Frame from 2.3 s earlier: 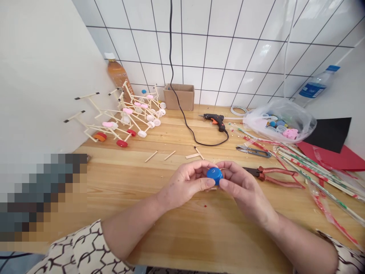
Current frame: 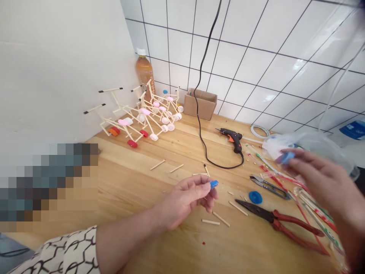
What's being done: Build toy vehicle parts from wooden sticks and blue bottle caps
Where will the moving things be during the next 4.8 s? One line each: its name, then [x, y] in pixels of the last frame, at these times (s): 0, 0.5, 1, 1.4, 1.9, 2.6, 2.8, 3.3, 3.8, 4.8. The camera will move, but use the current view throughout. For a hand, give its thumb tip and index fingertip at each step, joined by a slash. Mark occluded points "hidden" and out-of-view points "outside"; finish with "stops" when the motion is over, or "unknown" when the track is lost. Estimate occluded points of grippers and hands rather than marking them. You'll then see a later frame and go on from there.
dark blue bottle cap with hole: [214, 184] [219, 203] [220, 204] [220, 205] [222, 205] [217, 209] [216, 208] [218, 207] [218, 206] hidden
light blue bottle cap with hole: [286, 158] [228, 208] [227, 209] [226, 211] [226, 212] [224, 214] [224, 213] [222, 212] [223, 212] [217, 207]
left hand: [212, 186]/[217, 187] [223, 212]/[225, 198] [225, 215]/[226, 198] [223, 215]/[227, 200] [222, 209]/[227, 206] [224, 221]/[232, 205] [224, 220]/[234, 206] [221, 210]/[230, 205] [223, 214]/[231, 206] [217, 196]/[217, 214]
right hand: [286, 161]/[280, 155] [230, 212]/[227, 197] [227, 215]/[225, 201] [226, 216]/[226, 202] [229, 214]/[225, 196] [229, 210]/[219, 208] [228, 209]/[220, 208] [226, 209]/[218, 205] [227, 210]/[219, 203] [231, 211]/[223, 200]

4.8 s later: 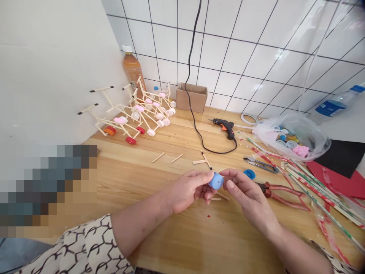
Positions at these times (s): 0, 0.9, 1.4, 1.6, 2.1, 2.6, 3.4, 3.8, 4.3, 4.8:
dark blue bottle cap with hole: hidden [218, 184] [216, 188] [215, 191] [214, 182] [216, 185] [218, 198] [219, 200] [221, 197] [223, 198]
light blue bottle cap with hole: [216, 181] [224, 185] [221, 189] [220, 191] [233, 187] [239, 201] hidden hidden hidden hidden
left hand: [215, 172]/[217, 187] [218, 175]/[218, 180] [225, 197]/[227, 187] [224, 200]/[225, 188] [223, 193]/[222, 180] [225, 200]/[225, 184] [222, 206]/[226, 197] [223, 210]/[227, 200] [226, 211]/[226, 199] [224, 206]/[230, 201]
right hand: [228, 182]/[221, 176] [227, 183]/[221, 188] [223, 187]/[218, 194] [221, 190]/[215, 197] [232, 185]/[225, 185] [237, 202]/[240, 201] [221, 202]/[223, 212] [222, 202]/[225, 214] [229, 192]/[226, 202] [230, 191]/[230, 206]

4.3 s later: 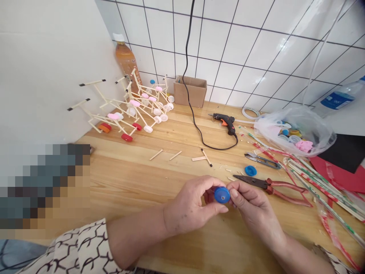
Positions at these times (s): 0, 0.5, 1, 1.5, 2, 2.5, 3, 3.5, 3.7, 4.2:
dark blue bottle cap with hole: [222, 195] [223, 197] [222, 192] [224, 201] [226, 205] [224, 196] [224, 198] [223, 192] [223, 194] [244, 195]
left hand: [227, 209]/[227, 197] [225, 205]/[231, 200] [224, 200]/[226, 193] [222, 205]/[232, 202] [221, 208]/[233, 203] [223, 199]/[229, 197] [224, 201]/[231, 200] [222, 200]/[227, 185] [223, 202]/[227, 185] [225, 205]/[229, 188]
right hand: [230, 191]/[227, 201] [231, 190]/[231, 205] [233, 188]/[228, 196] [231, 193]/[232, 206] [229, 193]/[230, 207] [234, 185]/[244, 209] [233, 188]/[233, 201] [240, 192]/[235, 182] [221, 215]/[220, 188] [242, 202]/[240, 196]

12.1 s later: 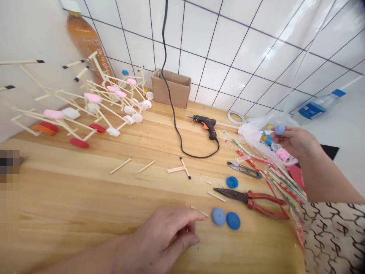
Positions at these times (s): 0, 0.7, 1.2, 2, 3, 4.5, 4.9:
light blue bottle cap with hole: [219, 217] [219, 217] [219, 217] [219, 217] [205, 226] [204, 225] [204, 222]
lavender-blue bottle cap: [279, 130] [198, 246] [195, 247] [186, 209] [198, 225] [197, 223] [196, 219]
left hand: [192, 236]/[206, 223] outside/[210, 241] [196, 263]/[211, 246] [191, 212]/[196, 202] [201, 242]/[204, 218] [201, 239]/[205, 216] [200, 236]/[210, 212]
right hand: [276, 128]/[271, 130] [190, 246]/[189, 248] [203, 241]/[189, 273] [225, 224]/[217, 211] [204, 243]/[203, 221] [202, 241]/[203, 227] [204, 230]/[200, 214]

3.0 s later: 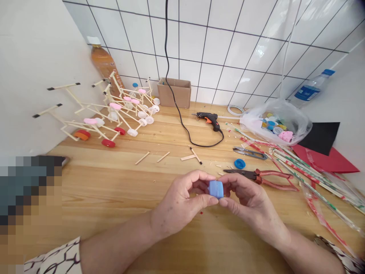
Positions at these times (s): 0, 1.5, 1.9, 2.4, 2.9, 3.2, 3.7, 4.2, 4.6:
left hand: [218, 200]/[218, 184] [217, 198]/[219, 184] [217, 198]/[222, 182] [215, 192]/[222, 183] [216, 194]/[223, 183] [216, 196]/[222, 185] [216, 201]/[223, 189] [215, 203]/[221, 181] [218, 199]/[221, 194]
right hand: [220, 200]/[217, 187] [218, 199]/[218, 191] [218, 191]/[214, 184] [220, 190]/[216, 186] [218, 193]/[217, 187] [218, 195]/[216, 190] [220, 198]/[218, 190] [220, 199]/[221, 190] [221, 193]/[217, 192]

